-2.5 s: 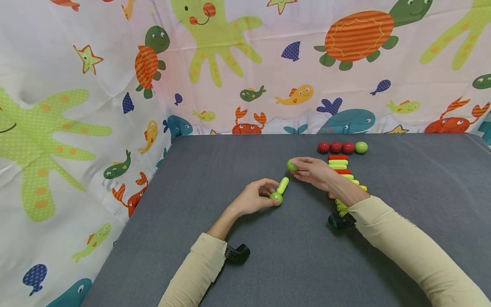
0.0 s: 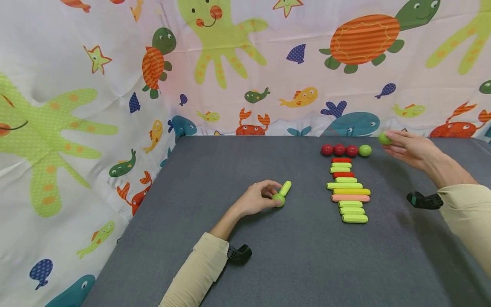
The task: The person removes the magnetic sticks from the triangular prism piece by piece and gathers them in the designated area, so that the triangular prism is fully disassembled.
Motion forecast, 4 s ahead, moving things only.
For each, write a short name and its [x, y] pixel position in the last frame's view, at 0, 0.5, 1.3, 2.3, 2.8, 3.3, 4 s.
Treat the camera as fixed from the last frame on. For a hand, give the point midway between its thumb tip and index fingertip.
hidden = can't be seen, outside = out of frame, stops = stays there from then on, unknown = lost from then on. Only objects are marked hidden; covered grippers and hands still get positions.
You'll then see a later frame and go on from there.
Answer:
green magnetic ball: [385, 138] [382, 143] [378, 150] stops

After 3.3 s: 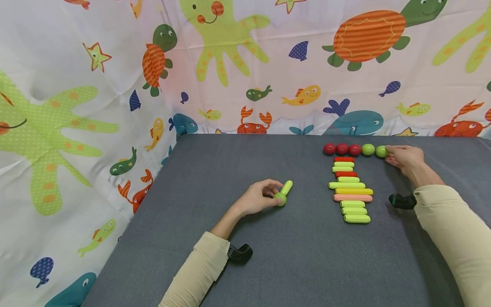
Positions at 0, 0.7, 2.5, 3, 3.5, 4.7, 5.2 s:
right hand: [386, 147] [385, 146] [399, 147] [403, 141] [397, 139] [354, 149] [332, 157]

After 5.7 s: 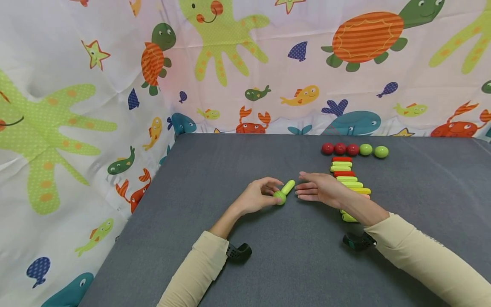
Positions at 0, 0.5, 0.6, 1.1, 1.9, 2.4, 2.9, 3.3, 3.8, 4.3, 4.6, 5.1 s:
short lime magnetic stick: [288, 187] [288, 187] [289, 188] [288, 189] [288, 189] [290, 186] [300, 181] [311, 176] [331, 181] [345, 183] [349, 189] [352, 201]
right hand: [302, 174] [293, 179] [292, 180] [291, 181] [291, 180] [294, 177] [305, 172] [316, 167] [336, 171] [352, 175] [357, 183] [362, 197]

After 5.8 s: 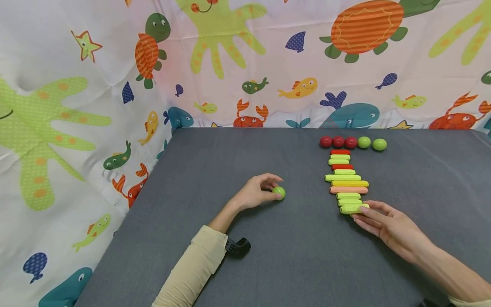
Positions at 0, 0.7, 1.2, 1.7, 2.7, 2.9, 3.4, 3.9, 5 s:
short lime magnetic stick: [354, 209] [357, 218] stops
green magnetic ball: [278, 193] [279, 193] [279, 193] [279, 193] [282, 185] [283, 175] [293, 156] [302, 147] [306, 144]
left hand: [282, 189] [282, 188] [282, 188] [282, 188] [284, 179] [284, 169] [295, 150] [303, 142] [308, 138]
right hand: [364, 205] [360, 214] [369, 212] [372, 209] [372, 204] [372, 200] [366, 199] [366, 200] [371, 206]

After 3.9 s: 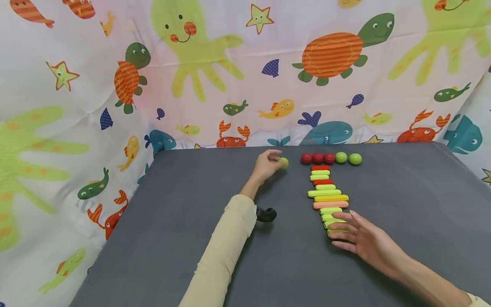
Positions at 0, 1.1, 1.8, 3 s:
green magnetic ball: [283, 163] [287, 159] [294, 157] [296, 158]
left hand: [284, 158] [289, 154] [294, 153] unknown
right hand: [344, 212] [349, 218] [356, 219] unknown

